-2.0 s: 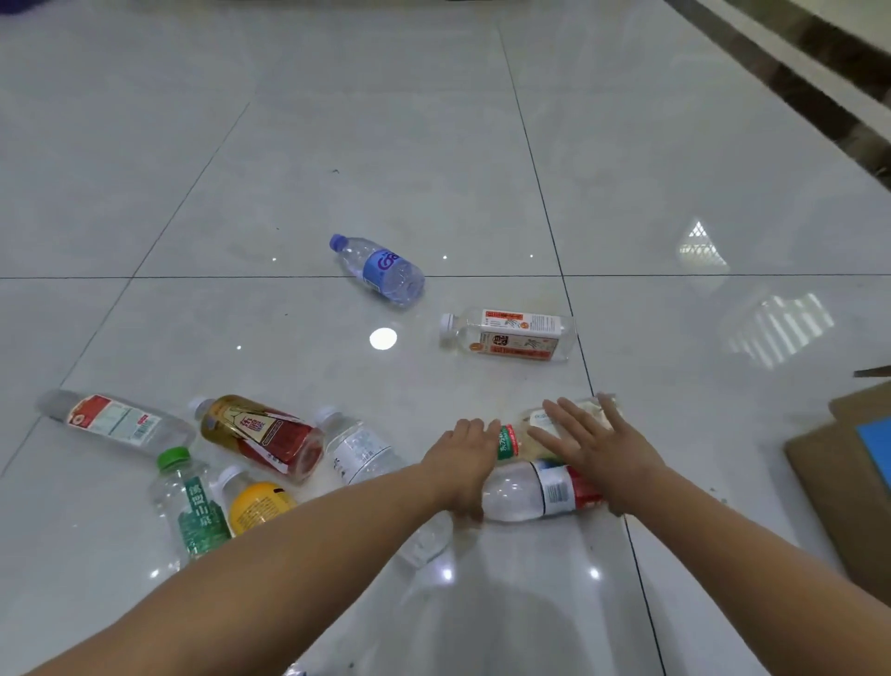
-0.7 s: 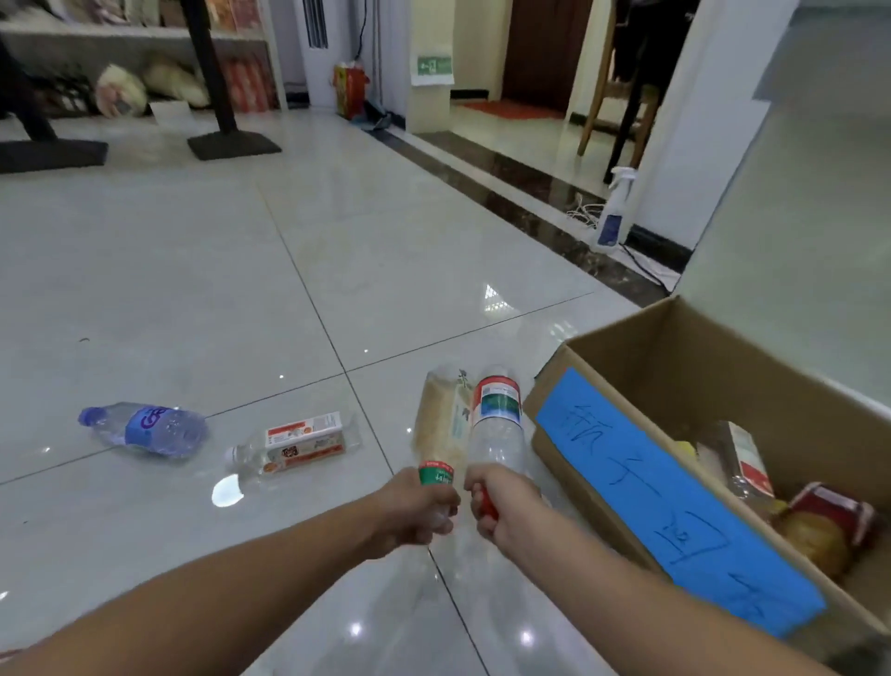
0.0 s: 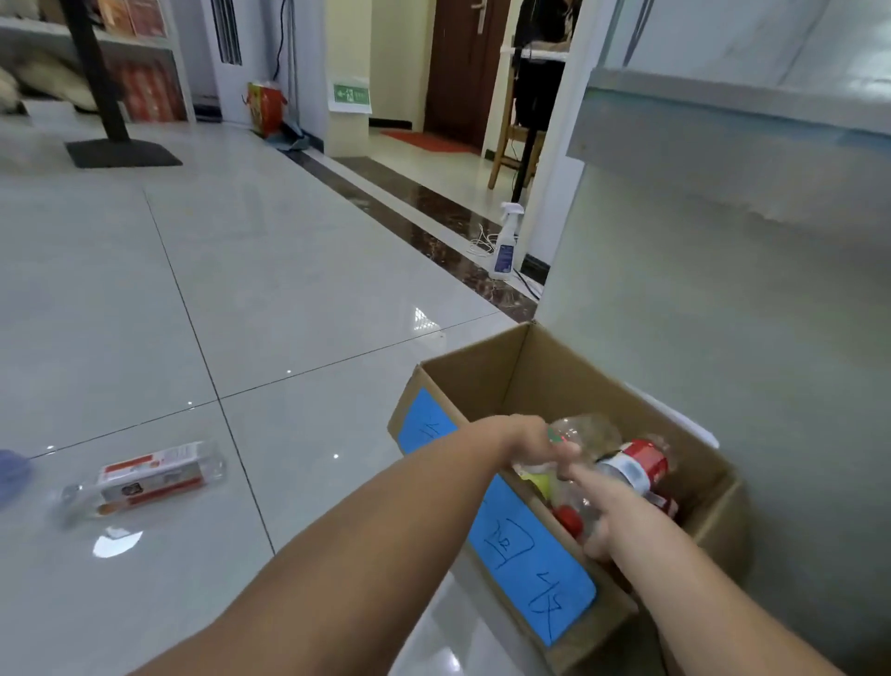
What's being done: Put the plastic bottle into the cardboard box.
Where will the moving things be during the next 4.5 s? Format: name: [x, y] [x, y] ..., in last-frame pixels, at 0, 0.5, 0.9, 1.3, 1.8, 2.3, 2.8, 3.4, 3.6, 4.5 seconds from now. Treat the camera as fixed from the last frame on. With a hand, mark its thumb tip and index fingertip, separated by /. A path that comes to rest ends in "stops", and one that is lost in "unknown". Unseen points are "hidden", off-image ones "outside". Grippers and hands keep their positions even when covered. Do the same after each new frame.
red-capped water bottle: [620, 481] [553, 515] stops
clear ribbed bottle with white label: outside outside outside outside outside outside outside outside [125, 643] [333, 408]
square clear bottle with white and orange label: [142, 479] [142, 479] [142, 479] [142, 479] [142, 479] [131, 465] [127, 490] [258, 547] [290, 552] [410, 353]
left hand: [574, 452]/[533, 457] [255, 485]/[253, 413] outside outside outside outside outside outside/[15, 629] outside [332, 489]/[314, 500]
right hand: [551, 470]/[557, 491] [307, 450]/[326, 376] [55, 595]/[84, 497] outside/[10, 508] [18, 555]/[42, 482] [62, 548]/[60, 499] [124, 587]/[123, 561] [291, 609]/[305, 579] [299, 623]/[336, 603] [356, 426]/[368, 429]

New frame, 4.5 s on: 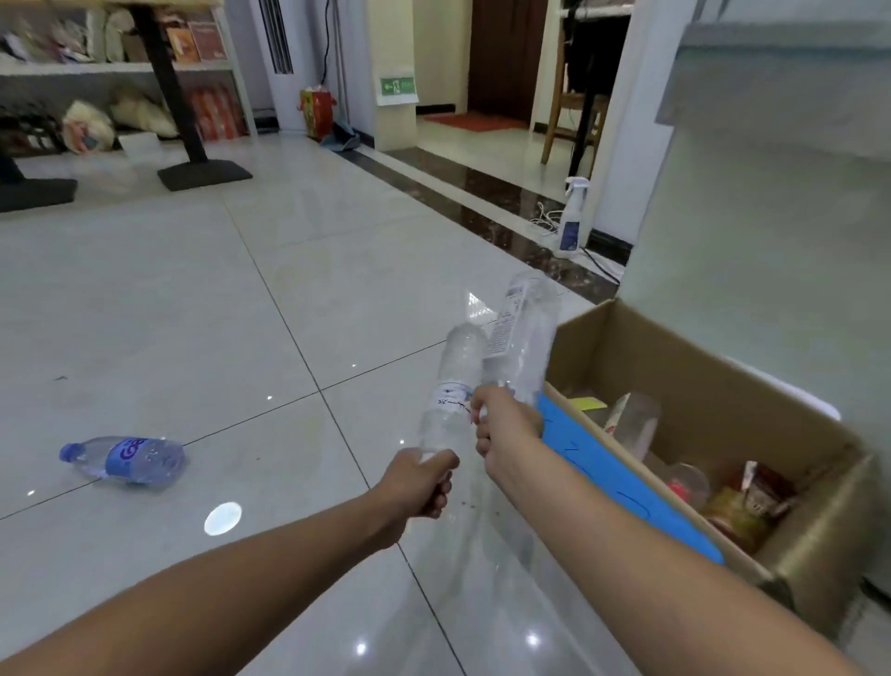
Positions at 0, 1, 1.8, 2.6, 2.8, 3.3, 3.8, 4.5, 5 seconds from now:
clear ribbed bottle with white label: [454, 393] [645, 451] hidden hidden hidden hidden hidden hidden hidden
square clear bottle with white and orange label: [521, 339] [712, 468] stops
blue-label Ganten water bottle: [128, 460] [128, 460] [128, 460] [100, 467] [99, 507] [116, 530] [123, 546] [147, 536] [343, 424]
red and gold tea bottle: outside outside outside outside outside outside outside [3, 611] [246, 440]
left hand: [454, 466]/[444, 476] [402, 437]/[398, 373] [17, 577]/outside [17, 573]/outside outside outside outside [85, 638]/[37, 660] [290, 484]/[285, 475]
right hand: [470, 409]/[484, 410] [472, 433]/[488, 369] [142, 515]/[131, 455] [139, 463]/[138, 446] [147, 473]/[115, 459] [65, 579]/[149, 523] [161, 593]/[159, 588] [162, 614]/[166, 596] [338, 491]/[347, 473]

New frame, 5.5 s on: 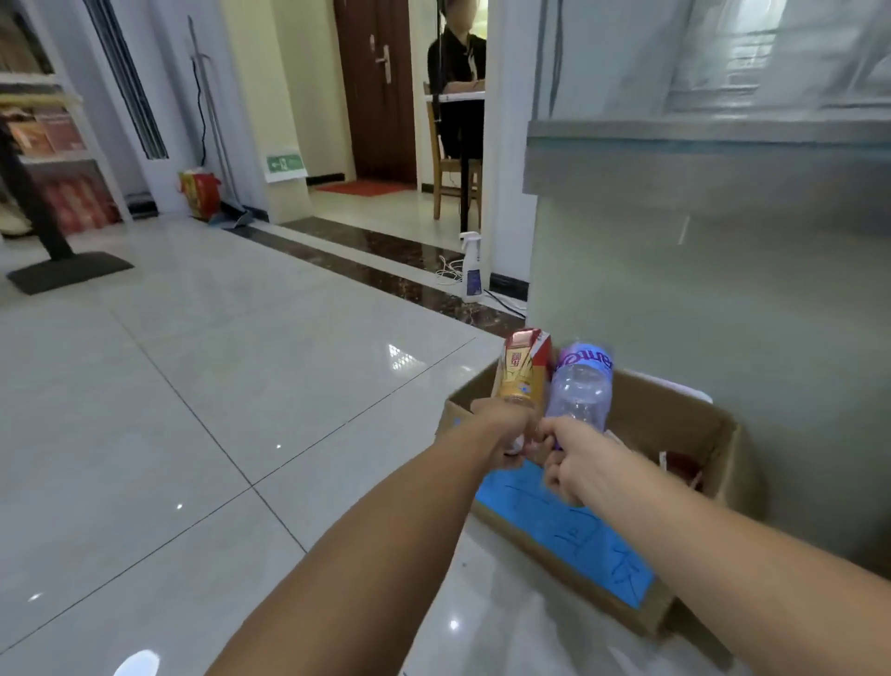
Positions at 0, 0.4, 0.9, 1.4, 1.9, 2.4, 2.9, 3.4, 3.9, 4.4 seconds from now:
blue-label Ganten water bottle: [579, 393] [640, 434] [626, 429] stops
red and gold tea bottle: [522, 374] [601, 397] hidden hidden hidden hidden hidden hidden hidden hidden
green-capped clear bottle with green label: outside outside outside outside outside outside outside outside outside [394, 421]
small bottle with orange-yellow label: outside outside outside outside outside outside outside outside outside [452, 397]
left hand: [530, 442]/[523, 421] [607, 429]/[558, 402] [486, 447]/[465, 399] outside outside outside outside outside outside [405, 481]/[403, 492]
right hand: [532, 445]/[549, 437] [602, 465]/[625, 463] [521, 452]/[520, 422] outside outside outside outside outside outside [425, 438]/[435, 433]

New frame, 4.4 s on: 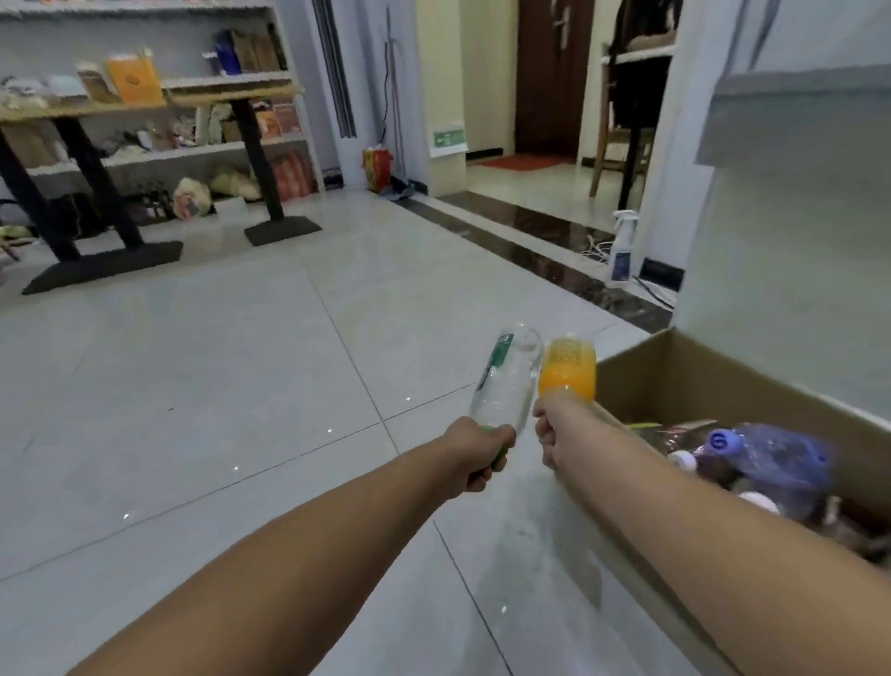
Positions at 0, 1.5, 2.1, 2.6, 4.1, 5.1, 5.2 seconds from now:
green-capped clear bottle with green label: [504, 383] [644, 405] hidden hidden hidden hidden hidden
small bottle with orange-yellow label: [567, 374] [853, 520] stops
clear bottle with red and pale green label: outside outside outside outside outside [203, 675] outside
left hand: [507, 441]/[503, 450] [641, 421]/[613, 368] [254, 583]/[229, 517] outside outside outside outside
right hand: [534, 409]/[544, 406] [715, 441]/[786, 406] [307, 541]/[286, 478] outside outside [260, 670]/[273, 632] [260, 668]/[271, 630]

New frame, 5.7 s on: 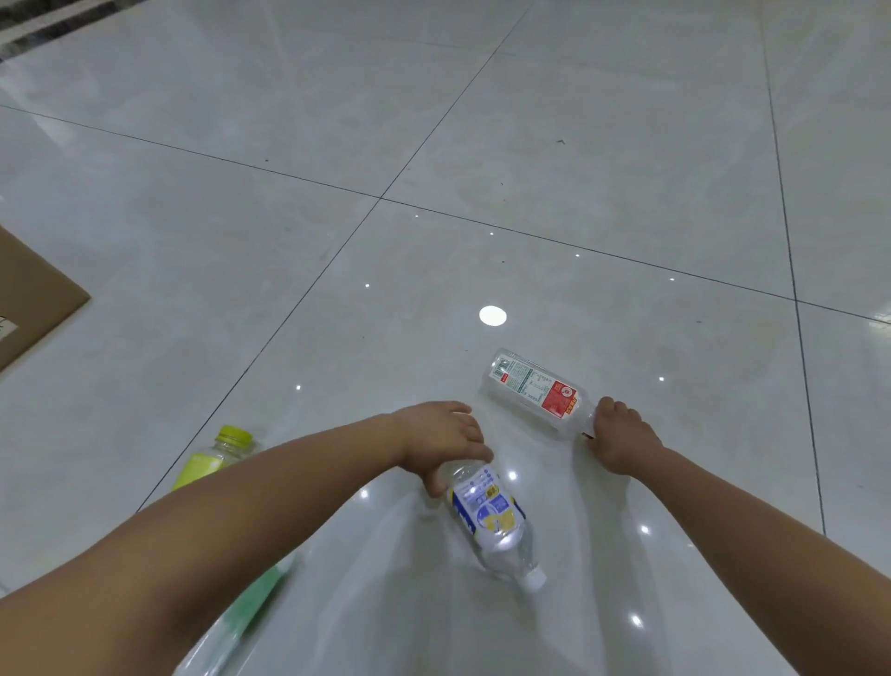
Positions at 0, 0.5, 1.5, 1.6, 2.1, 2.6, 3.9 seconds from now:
clear bottle with red and pale green label: [539, 390] [557, 382] outside outside outside outside hidden
white-capped bottle with blue and yellow label: [489, 516] [497, 428] [817, 384] outside outside outside hidden
left hand: [445, 484]/[491, 449] [511, 412]/[471, 375] [878, 414]/[844, 417] outside outside outside [211, 455]/[142, 421]
right hand: [588, 431]/[604, 409] [595, 433]/[617, 420] [862, 457]/[882, 464] outside outside outside [285, 410]/[245, 345]

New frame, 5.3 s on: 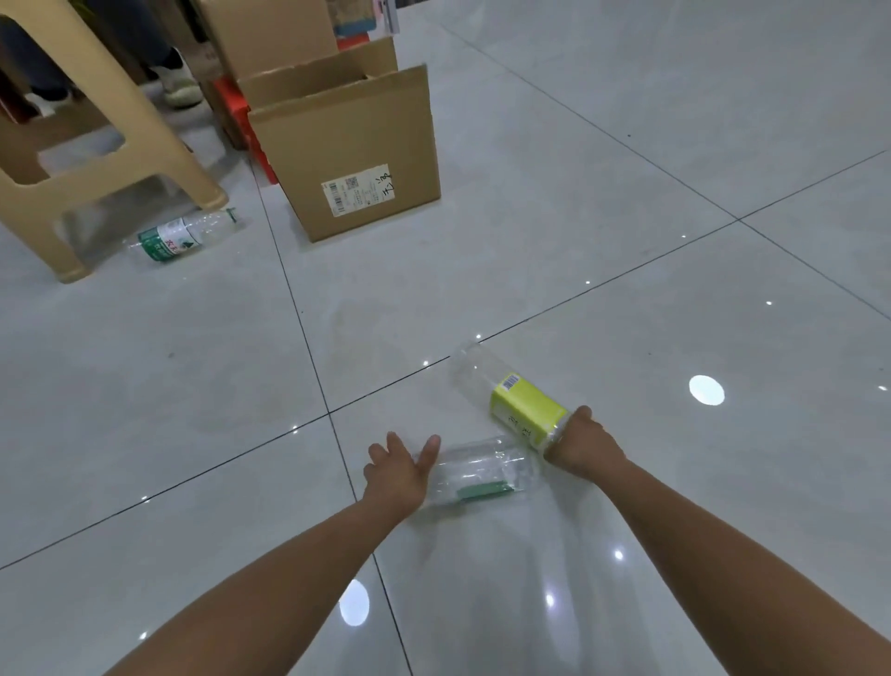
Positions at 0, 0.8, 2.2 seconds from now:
square bottle with lime-green label and cap: [518, 404] outside hidden
clear water bottle with dark green label: [473, 474] [874, 497] hidden
left hand: [434, 438]/[389, 431] [813, 536]/[817, 542] unknown
right hand: [545, 447]/[569, 428] outside unknown

